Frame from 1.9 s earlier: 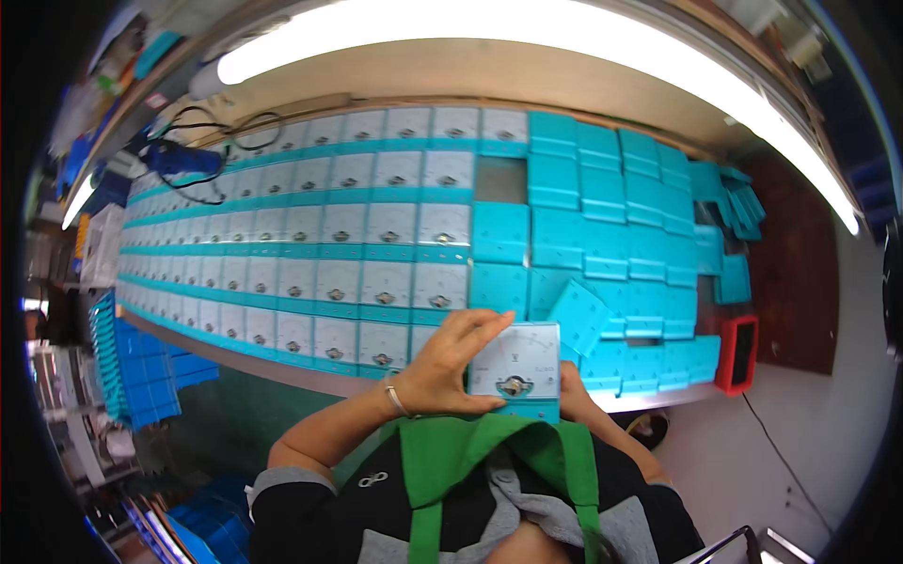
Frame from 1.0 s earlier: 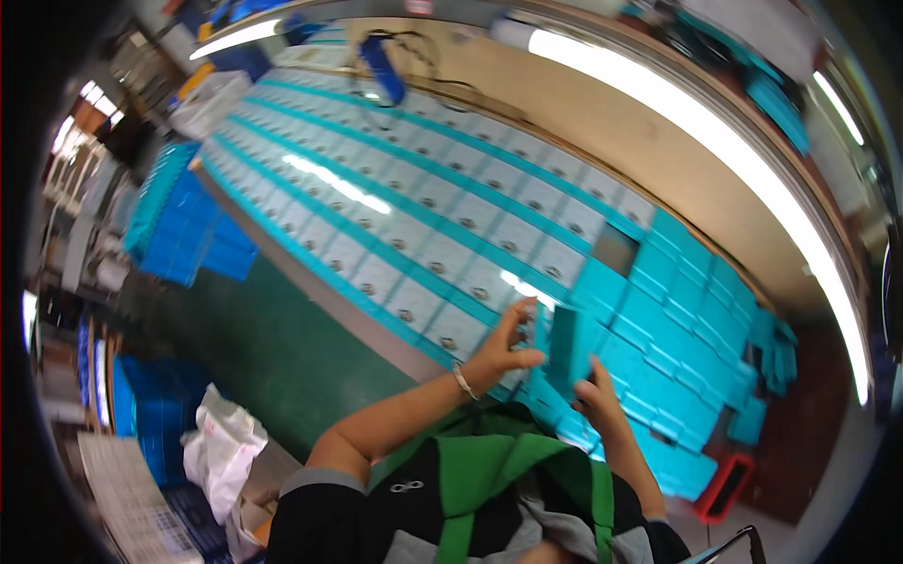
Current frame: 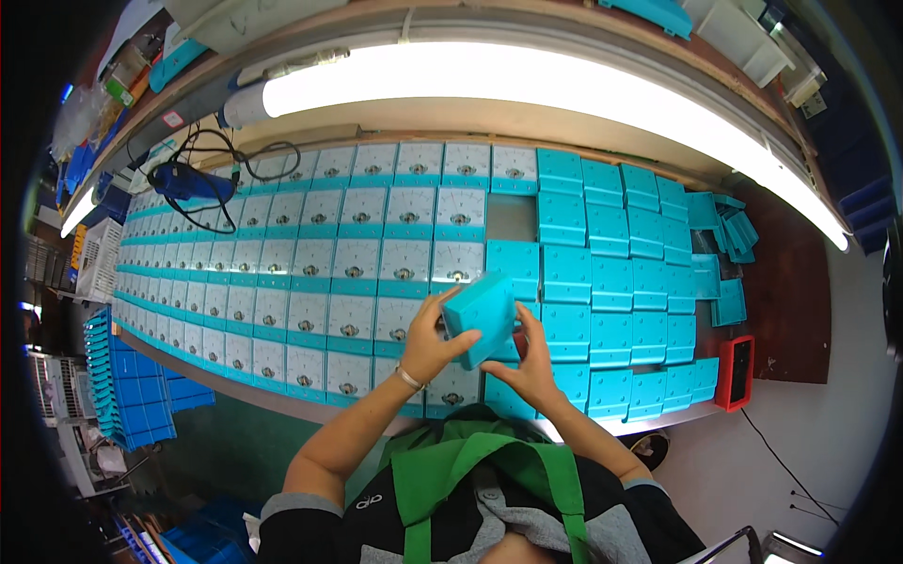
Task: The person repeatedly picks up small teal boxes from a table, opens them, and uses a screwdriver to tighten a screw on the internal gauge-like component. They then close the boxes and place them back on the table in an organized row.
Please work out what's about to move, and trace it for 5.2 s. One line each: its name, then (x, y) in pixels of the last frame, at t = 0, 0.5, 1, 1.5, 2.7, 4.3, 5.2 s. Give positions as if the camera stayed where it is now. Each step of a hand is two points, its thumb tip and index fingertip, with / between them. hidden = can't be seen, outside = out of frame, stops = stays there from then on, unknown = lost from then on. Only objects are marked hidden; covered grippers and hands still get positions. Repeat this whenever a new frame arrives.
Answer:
teal voltmeter with white dial: (463, 321) (510, 269) (515, 234) hidden hidden hidden hidden
teal plastic meter cover: (484, 316) (512, 259) (515, 227) hidden hidden hidden (514, 222)
teal voltmeter with white dial: (467, 164) (467, 164) hidden hidden hidden (441, 223) (421, 295)
teal plastic meter cover: hidden hidden hidden hidden hidden (450, 224) (427, 284)
red-handled screwdriver: (544, 361) (542, 311) (557, 271) hidden hidden hidden hidden
left hand: (480, 343)/(460, 287) (491, 287)/(474, 242) (496, 225)/(497, 220) unknown
right hand: (485, 360)/(519, 306) (526, 264)/(528, 262) (538, 204)/(537, 216) (537, 216)/(541, 208) (608, 250)/(614, 245) (505, 173)/(502, 148) (454, 293)/(453, 264)

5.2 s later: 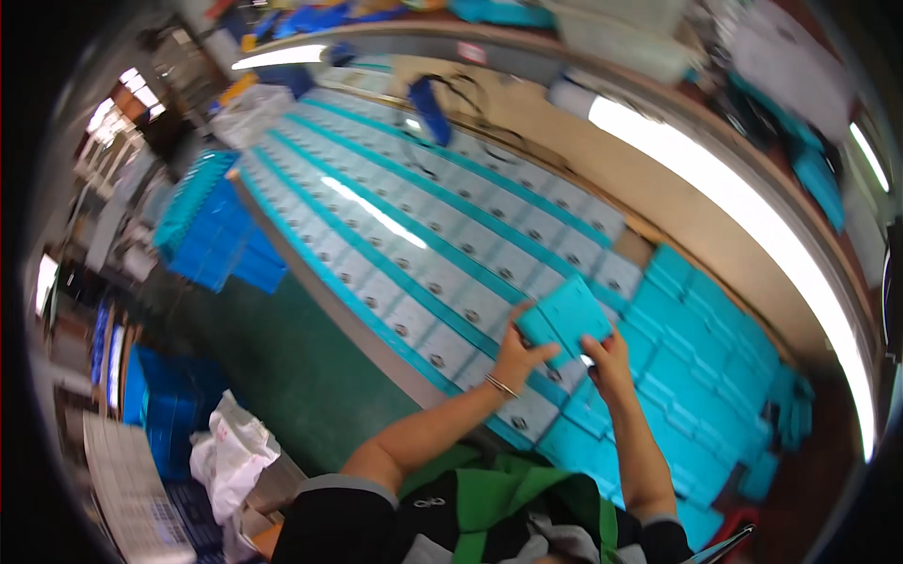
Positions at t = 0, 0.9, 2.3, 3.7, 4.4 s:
teal voltmeter with white dial: (564, 323) (538, 360) (550, 387) (554, 393) (558, 396)
teal plastic meter cover: (566, 319) (511, 343) hidden hidden hidden
red-handled screwdriver: hidden hidden (571, 451) (605, 412) hidden
left hand: (556, 349)/(533, 303) (519, 342)/(552, 347) (521, 353)/(547, 362) (541, 374)/(555, 371) (536, 367)/(554, 366)
right hand: (584, 338)/(591, 316) (561, 371)/(565, 356) (592, 386)/(577, 381) (591, 405)/(609, 395) (587, 415)/(587, 403)

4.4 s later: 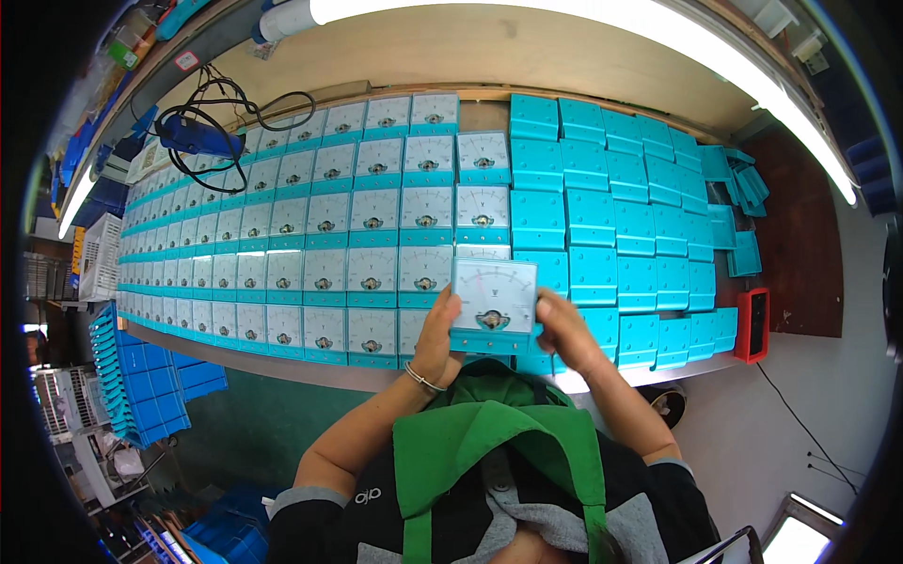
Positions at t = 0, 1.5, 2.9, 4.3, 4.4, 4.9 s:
teal voltmeter with white dial: (494, 305) (497, 309) (510, 325) stops
left hand: (452, 295)/(471, 278) (476, 318)/(481, 292) (490, 336)/(493, 304) (488, 336)/(491, 309) stops
right hand: (535, 305)/(527, 291) (540, 290)/(523, 294) (509, 353)/(505, 337) (507, 354)/(502, 340) (506, 355)/(502, 341) (519, 333)/(503, 324)

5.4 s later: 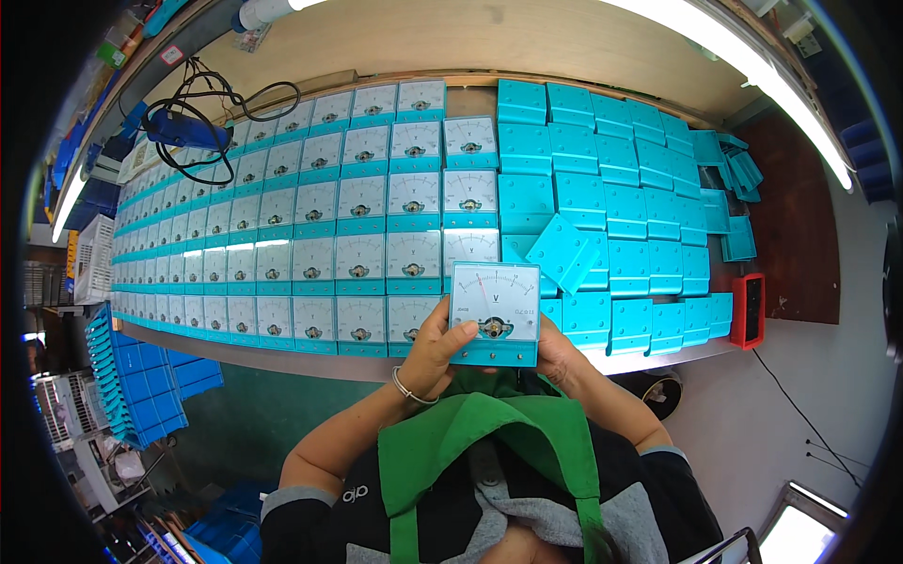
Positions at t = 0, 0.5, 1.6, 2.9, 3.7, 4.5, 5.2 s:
teal voltmeter with white dial: (495, 313) (492, 315) (502, 310) (349, 391) (310, 535) (290, 441) (362, 261)
teal plastic meter cover: (564, 252) (564, 252) (563, 248) (344, 371) (309, 531) (288, 439) (362, 258)
left hand: (475, 323)/(480, 298) (474, 326)/(479, 298) (493, 299)/(489, 248) (402, 389)/(320, 338) (340, 513)/(316, 509) (295, 450)/(294, 426) (345, 268)/(342, 248)
right hand: (504, 307)/(484, 300) (503, 309)/(484, 303) (545, 272)/(565, 232) (402, 408)/(364, 330) (348, 508)/(286, 498) (313, 413)/(328, 403) (423, 276)/(418, 265)

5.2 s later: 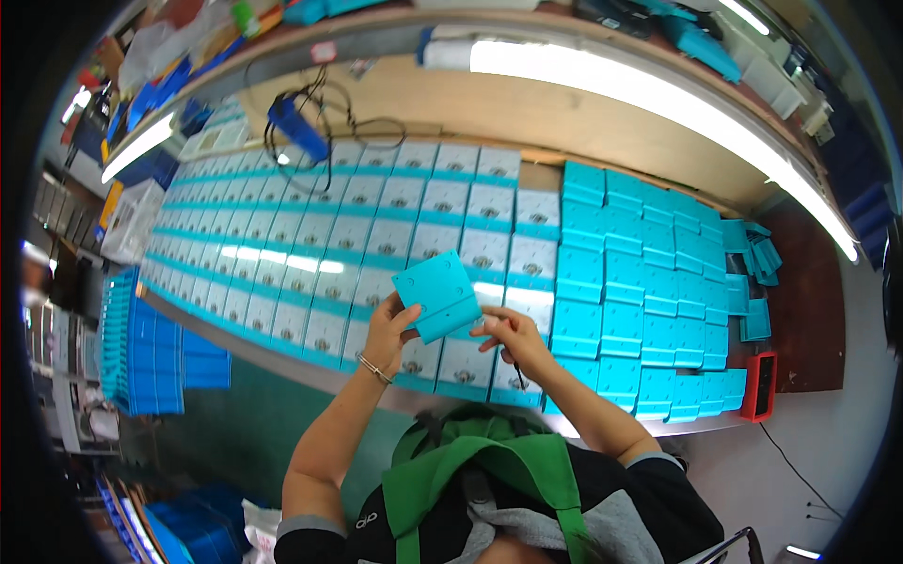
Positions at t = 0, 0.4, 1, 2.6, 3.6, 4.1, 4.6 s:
teal voltmeter with white dial: (437, 298) (510, 173) hidden (543, 174) stops
teal plastic meter cover: (437, 295) (511, 171) hidden (543, 172) stops
teal voltmeter with white dial: (538, 214) (538, 214) (538, 214) (529, 299) stops
red-handled screwdriver: (518, 372) (558, 358) hidden (569, 314) (556, 304) (545, 306) (551, 299)
left hand: (418, 302)/(413, 284) (503, 173)/(479, 154) (520, 216)/(521, 188) (503, 319)/(518, 267) stops
right hand: (488, 322)/(481, 313) (552, 313)/(551, 305) (550, 330)/(548, 326) (560, 317)/(569, 305) (541, 306)/(554, 298) (527, 309)/(545, 303) (531, 303)/(549, 297)

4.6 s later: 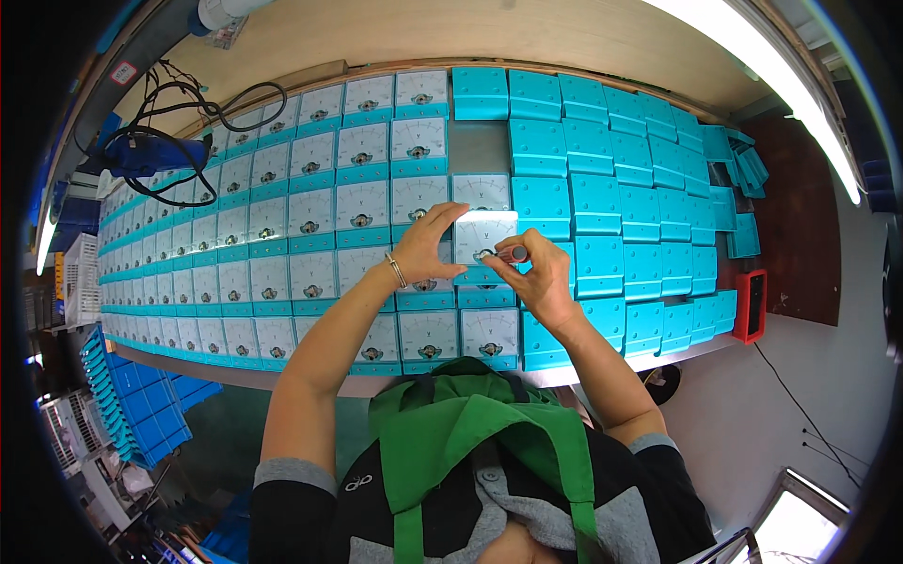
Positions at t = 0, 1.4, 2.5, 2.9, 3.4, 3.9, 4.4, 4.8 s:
teal voltmeter with white dial: (485, 245) hidden (477, 156) (474, 139) stops
red-handled screwdriver: (511, 254) (501, 263) (564, 268) (542, 265) (522, 219) (515, 206) (503, 213) (511, 207)
right hand: (487, 262)/(508, 252) (484, 269)/(494, 254) (547, 266)/(562, 245) (527, 269)/(540, 247) (511, 222)/(519, 209) (501, 213)/(509, 199) (493, 219)/(496, 208) (496, 212)/(504, 201)

